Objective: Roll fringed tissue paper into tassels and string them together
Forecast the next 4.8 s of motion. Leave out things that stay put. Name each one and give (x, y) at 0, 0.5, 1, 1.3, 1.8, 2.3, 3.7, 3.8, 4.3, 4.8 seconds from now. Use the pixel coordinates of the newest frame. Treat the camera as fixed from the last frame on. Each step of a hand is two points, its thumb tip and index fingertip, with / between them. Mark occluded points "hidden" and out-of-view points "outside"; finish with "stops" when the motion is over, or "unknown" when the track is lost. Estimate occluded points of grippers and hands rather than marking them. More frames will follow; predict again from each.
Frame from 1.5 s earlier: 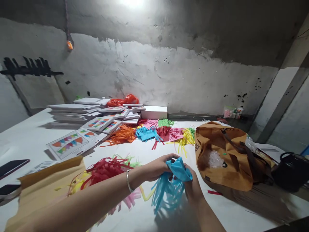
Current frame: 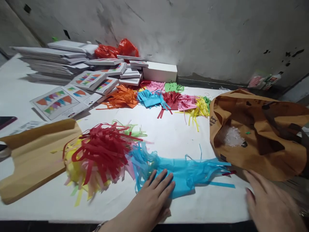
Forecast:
blue fringed tissue paper tassel: (178, 175) (174, 172) (173, 176) (172, 177) (173, 177) (176, 180) (173, 171) (173, 171) (167, 170) (170, 173)
left hand: (164, 209)/(177, 185) (155, 183)/(166, 179) (160, 202)/(170, 192) (163, 200)/(169, 191) (167, 198)/(169, 194) (161, 196)/(165, 197) (160, 166)/(158, 170) (160, 166)/(158, 169) (148, 159)/(156, 156) (162, 181)/(162, 182)
right hand: (244, 187)/(239, 172) (189, 190)/(186, 176) (181, 196)/(175, 195) (182, 193)/(179, 201) (181, 190)/(178, 195) (198, 189)/(191, 184) (183, 163)/(185, 170) (185, 163)/(186, 167) (179, 178)/(170, 177) (180, 181)/(173, 179)

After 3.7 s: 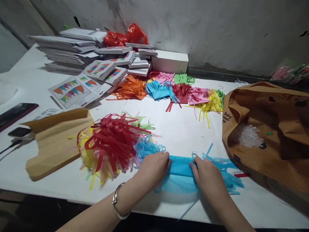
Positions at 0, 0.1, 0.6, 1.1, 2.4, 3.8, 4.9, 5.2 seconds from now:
left hand: (167, 160)/(165, 163) (167, 160)/(165, 163) (156, 152)/(164, 150) (169, 175)/(169, 176) (171, 168)/(168, 172) (167, 164)/(165, 166) (169, 168)/(168, 172) (169, 166)/(169, 168)
right hand: (191, 159)/(194, 166) (194, 160)/(195, 163) (187, 175)/(178, 173) (189, 178)/(181, 175) (185, 171)/(180, 177) (191, 172)/(188, 172) (190, 173)/(186, 176) (189, 168)/(189, 174)

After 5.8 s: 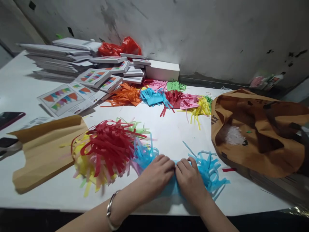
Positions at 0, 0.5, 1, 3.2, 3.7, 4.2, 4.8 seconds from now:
blue fringed tissue paper tassel: (176, 168) (213, 162) outside hidden hidden (209, 187) (182, 192)
small clear plastic ring: hidden hidden hidden hidden (231, 135) (212, 185) (173, 195)
left hand: (172, 174)/(169, 176) (163, 169)/(172, 167) (212, 195)/(225, 190) (223, 140)/(221, 136) (237, 138)/(233, 137) (220, 193)/(205, 175) (177, 202)/(169, 186)
right hand: (178, 169)/(174, 174) (255, 170)/(250, 168) outside unknown

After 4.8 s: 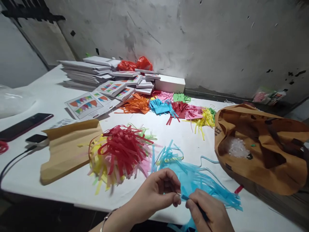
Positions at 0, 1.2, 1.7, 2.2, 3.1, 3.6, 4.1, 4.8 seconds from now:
blue fringed tissue paper tassel: (186, 200) (179, 205) (170, 202) (150, 176) (122, 138) stops
blue fringed tissue paper tassel: (186, 175) (186, 175) (186, 175) (186, 175) (179, 185) (177, 198) (176, 196) (174, 199)
small clear plastic ring: (180, 195) (174, 200) hidden hidden hidden hidden hidden hidden
left hand: (184, 200)/(176, 187) (170, 202)/(174, 198) (163, 198)/(165, 202) unknown
right hand: (190, 201)/(189, 213) (179, 204)/(178, 211) (171, 203)/(168, 205) (183, 200)/(180, 185) (178, 221)/(179, 201) (191, 200)/(188, 201) (184, 197)/(181, 191) (184, 208)/(179, 203)

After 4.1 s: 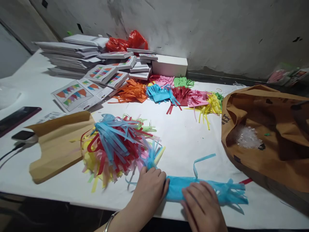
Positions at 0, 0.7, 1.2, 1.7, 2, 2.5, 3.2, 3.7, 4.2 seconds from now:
blue fringed tissue paper tassel: (178, 189) (175, 192) (177, 190) (172, 192) (176, 192) (172, 191) (171, 194) (179, 196) (177, 209)
left hand: (165, 176)/(163, 184) (164, 192)/(168, 197) (162, 176)/(161, 181) (166, 189)/(167, 195) (162, 188)/(163, 194) (167, 191)/(169, 194) (168, 190)/(166, 194) (166, 184)/(167, 191) (173, 200)/(171, 207)
right hand: (187, 195)/(184, 188) (187, 204)/(181, 198) (188, 191)/(186, 186) (181, 198)/(175, 194) (193, 198)/(190, 197) (181, 197)/(175, 192) (181, 200)/(175, 199) (194, 200)/(191, 206) (180, 220)/(177, 214)

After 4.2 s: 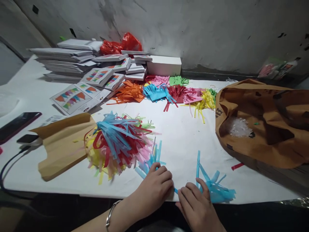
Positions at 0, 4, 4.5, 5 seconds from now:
blue fringed tissue paper tassel: (176, 191) (175, 182) stops
left hand: (173, 186)/(171, 192) (167, 179)/(166, 190) (164, 180)/(168, 180) (165, 185)/(166, 186)
right hand: (180, 200)/(177, 196) (170, 187)/(173, 193) (167, 186)/(168, 189) (169, 187)/(169, 193)

